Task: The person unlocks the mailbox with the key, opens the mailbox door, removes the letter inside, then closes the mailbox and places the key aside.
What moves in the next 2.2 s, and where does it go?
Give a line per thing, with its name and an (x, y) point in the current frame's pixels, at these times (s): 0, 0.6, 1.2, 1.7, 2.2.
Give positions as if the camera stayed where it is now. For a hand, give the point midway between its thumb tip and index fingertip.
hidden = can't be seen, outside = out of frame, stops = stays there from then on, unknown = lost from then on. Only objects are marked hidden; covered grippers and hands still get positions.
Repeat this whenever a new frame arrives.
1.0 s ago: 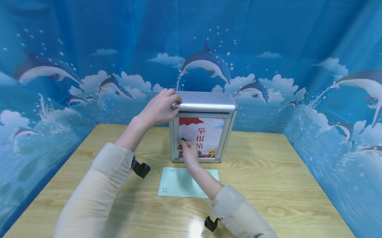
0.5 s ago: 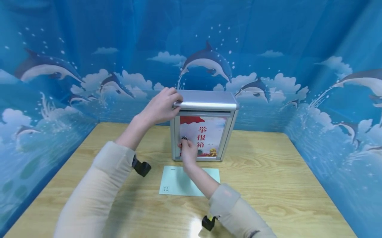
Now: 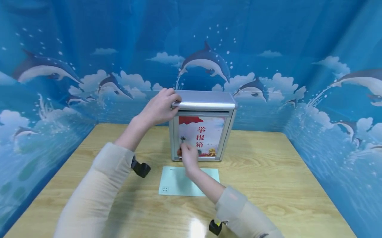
small black-headed keys: (183, 141) (193, 162) (217, 172) (221, 178) (222, 180)
right hand: (179, 148) (191, 163) (217, 173) (222, 181) (224, 183)

